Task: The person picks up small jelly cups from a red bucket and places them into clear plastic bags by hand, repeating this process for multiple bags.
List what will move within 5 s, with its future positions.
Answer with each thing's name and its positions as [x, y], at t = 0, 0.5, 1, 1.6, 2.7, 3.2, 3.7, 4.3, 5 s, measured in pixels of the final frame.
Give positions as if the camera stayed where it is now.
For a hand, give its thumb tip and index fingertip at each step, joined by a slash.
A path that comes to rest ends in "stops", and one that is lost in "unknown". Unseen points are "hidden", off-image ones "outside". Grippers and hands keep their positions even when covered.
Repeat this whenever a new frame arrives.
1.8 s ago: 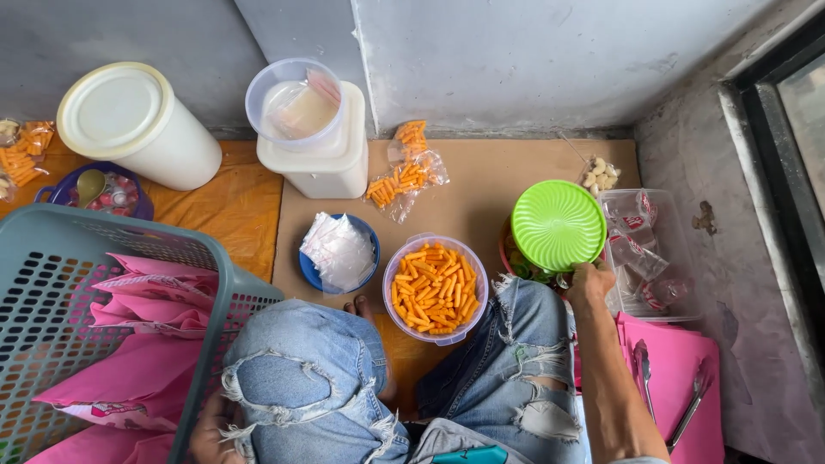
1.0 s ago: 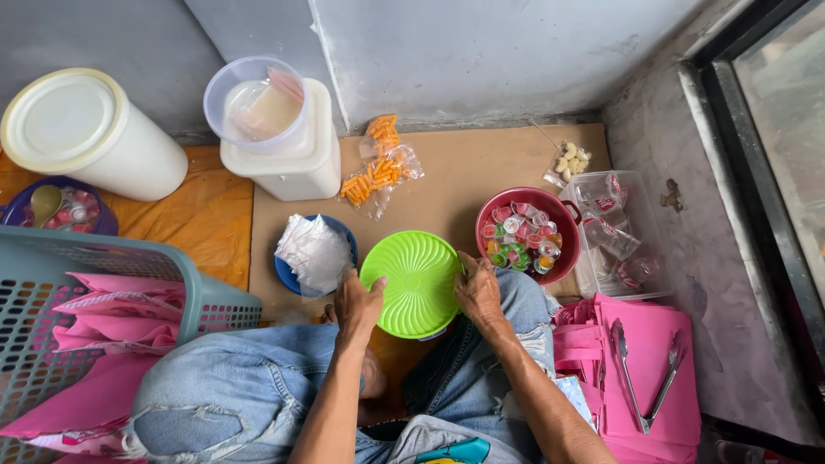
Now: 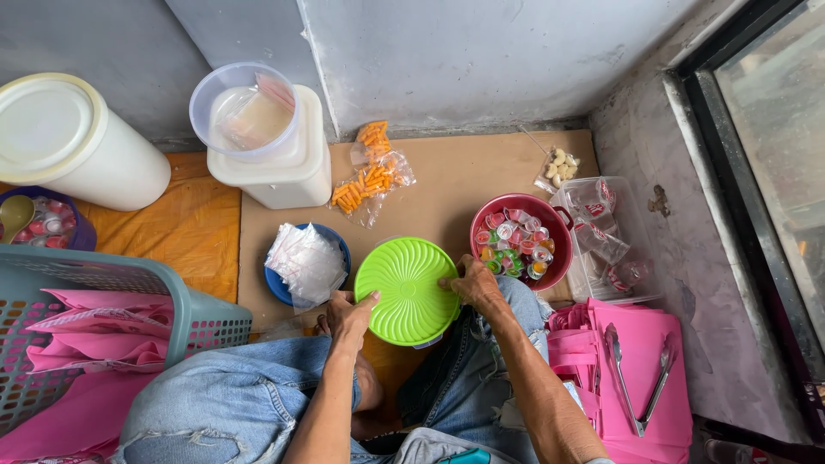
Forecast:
green ribbed lid: [407, 290] [410, 294] [403, 296] [405, 296] [399, 270] [409, 244] [397, 288] stops
clear tub of orange snack sticks: [423, 340] [423, 340] [423, 340] [389, 340] [371, 269] [404, 242] [432, 259] [434, 264] [428, 264]
red bucket of jelly cups: [521, 242] [521, 242] [521, 242] [521, 242] [521, 242] [521, 242] [521, 242] [514, 234] [540, 202]
left hand: [373, 290]/[361, 299] [378, 296]/[361, 304] [378, 293]/[348, 278] [334, 280]/[343, 285] [297, 299]/[279, 312] [349, 267]/[329, 276] [357, 297]/[348, 297] [376, 287]/[353, 283] [379, 286]/[360, 282]
right hand: [439, 281]/[453, 274] [423, 255]/[446, 262] [428, 262]/[450, 270] [430, 261]/[447, 266] [442, 266]/[445, 279] [447, 249]/[456, 260] [520, 238]/[535, 236] [523, 246]/[553, 248] [551, 252]/[555, 248]

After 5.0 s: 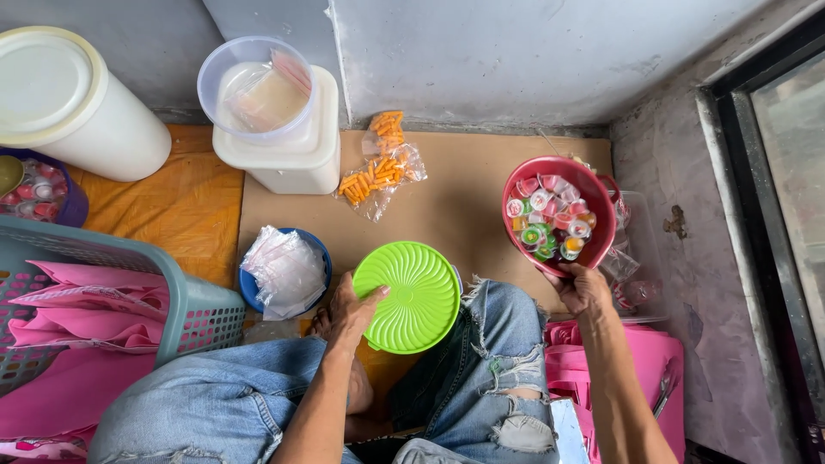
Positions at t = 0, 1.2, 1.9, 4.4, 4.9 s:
green ribbed lid: [406, 296] hidden hidden [345, 300] [345, 300]
red bucket of jelly cups: [557, 214] [416, 301] [424, 293] stops
small clear plastic bag: hidden [278, 279] [246, 220] hidden hidden
left hand: [386, 287]/[366, 280] [321, 294]/[317, 278] [240, 232]/[221, 224] [242, 383]/[221, 361] [233, 358]/[228, 332]
right hand: [564, 267]/[567, 262] [456, 336]/[449, 330] [481, 352]/[497, 333] unknown

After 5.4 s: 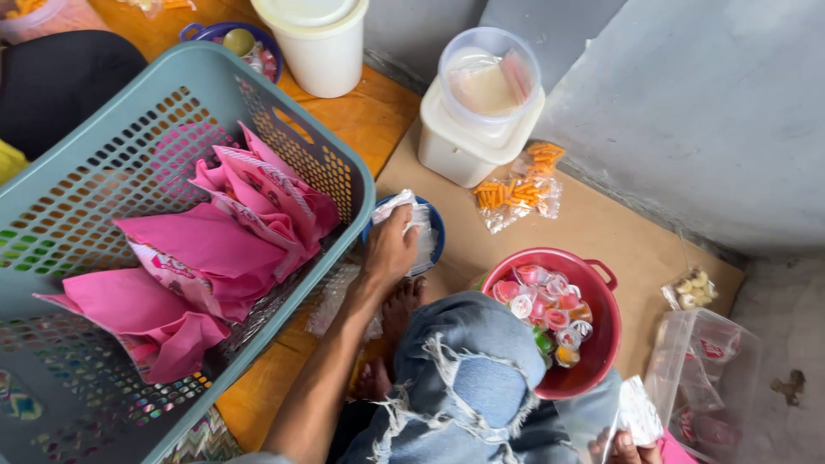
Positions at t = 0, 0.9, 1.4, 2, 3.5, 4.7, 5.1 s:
small clear plastic bag: [621, 415] [581, 402] [582, 379] [600, 361] [520, 296] [535, 299] [522, 300]
green jelly cup: hidden hidden hidden hidden hidden [552, 313] [527, 295]
pink jelly cup: hidden hidden hidden hidden hidden [582, 341] [543, 319]
left hand: [414, 228]/[411, 206] [573, 416]/[569, 356] [605, 425]/[588, 367] [597, 405]/[582, 365] [542, 283]/[541, 285] [551, 300]/[558, 296] [545, 299]/[545, 293]
right hand: [631, 438]/[628, 413] [620, 420]/[608, 394] [572, 419]/[590, 416] [614, 394]/[626, 388] [596, 361]/[604, 357] [597, 347]/[595, 345] [557, 329]/[562, 330]

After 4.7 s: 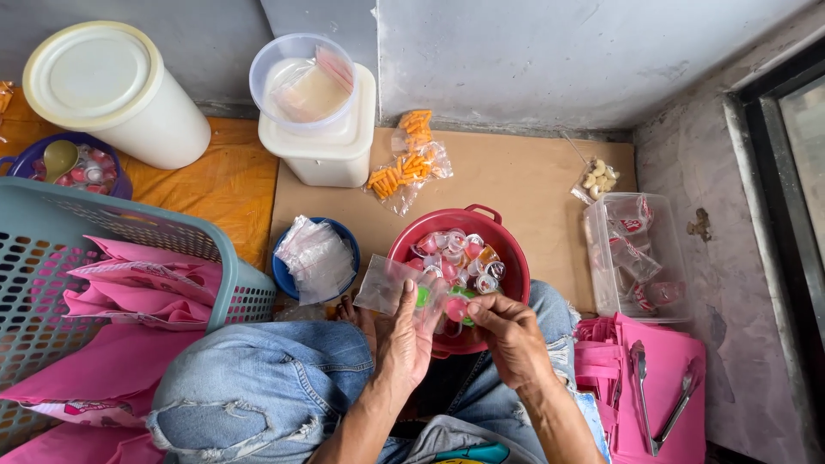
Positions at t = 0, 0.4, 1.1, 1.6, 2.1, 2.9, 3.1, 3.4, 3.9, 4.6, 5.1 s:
small clear plastic bag: [401, 291] [395, 296] [392, 291] [399, 293] [394, 293] [402, 286] [398, 288] [390, 289] [387, 289] [405, 289] [447, 309]
green jelly cup: [420, 296] [397, 290] [397, 282] [407, 285] [396, 284] [384, 278] [382, 279] [369, 277] [367, 277] [386, 282] [425, 313]
pink jelly cup: [455, 308] [420, 304] [409, 301] [406, 306] [401, 305] [388, 297] [384, 298] [372, 297] [372, 296] [391, 302] [447, 320]
orange jelly cup: hidden hidden [445, 306] [434, 292] [415, 289] [403, 277] [400, 280] [388, 280] [386, 279] [406, 285] [437, 298]
dark red jelly cup: hidden hidden hidden hidden hidden hidden hidden [445, 333] [440, 313] [434, 283] [462, 296]
left hand: [410, 287]/[424, 277] [409, 287]/[416, 278] [391, 279]/[405, 272] [423, 292]/[419, 279] [421, 296]/[412, 282] [405, 291]/[399, 275] [407, 289]/[400, 277] [398, 287]/[394, 278] [401, 288]/[390, 279] [415, 298]/[404, 279] [406, 308]/[425, 282]
right hand: [468, 307]/[467, 306] [437, 305]/[444, 304] [445, 319]/[448, 296] [427, 303]/[440, 289] [422, 295]/[438, 277] [436, 305]/[415, 305] [434, 315]/[408, 314] [460, 324]/[454, 313] [451, 328]/[446, 326] [436, 309]/[433, 309] [484, 303]/[486, 297]

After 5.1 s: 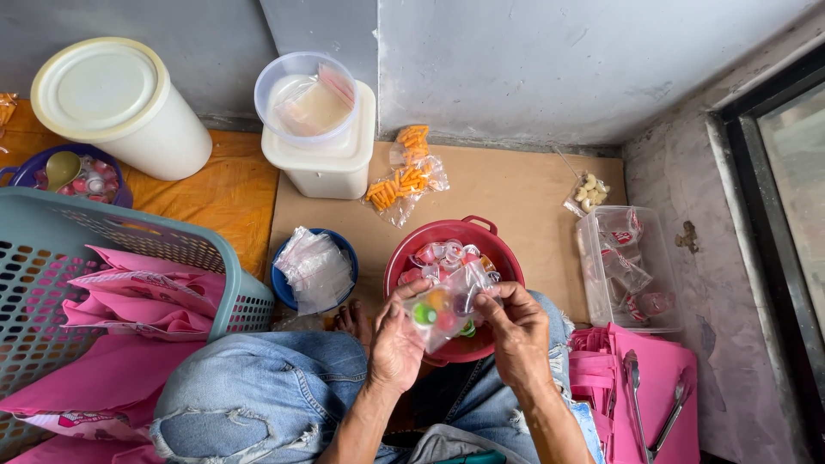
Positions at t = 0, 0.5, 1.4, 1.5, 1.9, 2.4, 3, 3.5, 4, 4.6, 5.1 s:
small clear plastic bag: [445, 309] [450, 337] [447, 332] [447, 333] [447, 335] [448, 344] [447, 345] [448, 347] [458, 359] [471, 344] [530, 296]
green jelly cup: [424, 313] [442, 358] [438, 355] [437, 355] [437, 355] [438, 365] [434, 369] [430, 372] [446, 381] [495, 349] [534, 324]
pink jelly cup: [445, 320] hidden hidden hidden hidden hidden hidden hidden [460, 378] [509, 342] [548, 313]
orange jelly cup: [436, 299] hidden hidden hidden hidden hidden hidden hidden [455, 359] [470, 354] [528, 306]
dark red jelly cup: [460, 296] hidden hidden hidden hidden hidden [457, 350] [463, 355] [468, 360] [482, 348] [539, 294]
left hand: [405, 308]/[423, 284] [455, 316]/[462, 313] [460, 317]/[462, 319] [458, 316]/[461, 313] [458, 317]/[455, 313] [468, 328]/[465, 333] [460, 320]/[456, 323] [454, 318]/[451, 321] [470, 332]/[466, 323] [469, 332]/[460, 316] [465, 333]/[453, 304]
right hand: [480, 303]/[483, 298] [492, 316]/[499, 302] [485, 313]/[496, 301] [484, 314]/[494, 302] [476, 319]/[489, 308] [478, 330]/[485, 318] [479, 334]/[492, 324] [493, 341]/[508, 331] [510, 343]/[525, 333] [479, 369]/[482, 333] [554, 306]/[549, 280]

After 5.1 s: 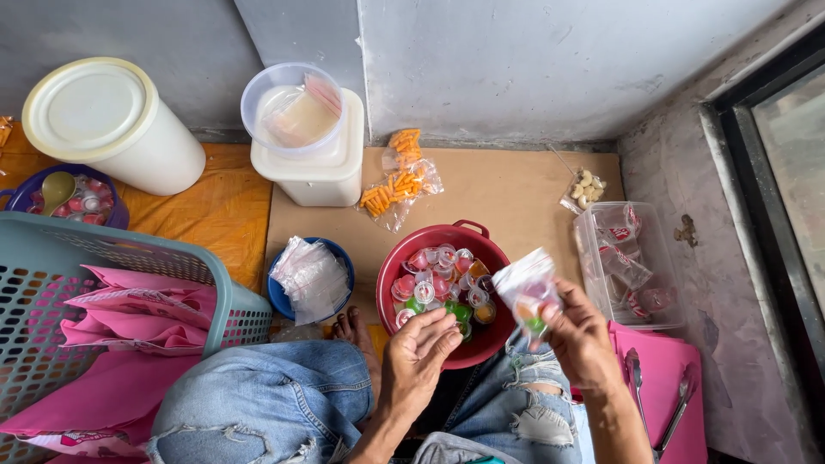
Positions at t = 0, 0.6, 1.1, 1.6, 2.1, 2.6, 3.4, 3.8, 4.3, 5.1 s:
small clear plastic bag: [530, 296] [455, 162] stops
small clear plastic bag: hidden hidden [300, 268] [305, 273] [294, 242] [446, 285] [464, 308] [436, 309] [431, 308] [391, 303]
green jelly cup: [535, 325] [446, 167] stops
pink jelly cup: [548, 313] [458, 165] stops
orange jelly cup: [523, 309] [435, 151] [435, 151] [435, 151] hidden hidden hidden hidden hidden hidden
dark red jelly cup: [539, 294] [463, 156] stops
left hand: [457, 341]/[445, 312] [225, 330]/[214, 295] [323, 293]/[326, 270] [317, 280]/[308, 275] [292, 233]/[290, 232] [446, 314]/[437, 325] [446, 321]/[412, 307] [445, 320]/[437, 308] [461, 339]/[453, 312] [398, 308]/[403, 304]
right hand: [547, 309]/[541, 283] [503, 246]/[514, 235] [511, 267]/[512, 261] [516, 262]/[518, 257] [541, 266]/[545, 259] [474, 313]/[478, 301] [513, 317]/[518, 312] [487, 324]/[488, 318] [437, 364]/[442, 322] [476, 310]/[484, 303]

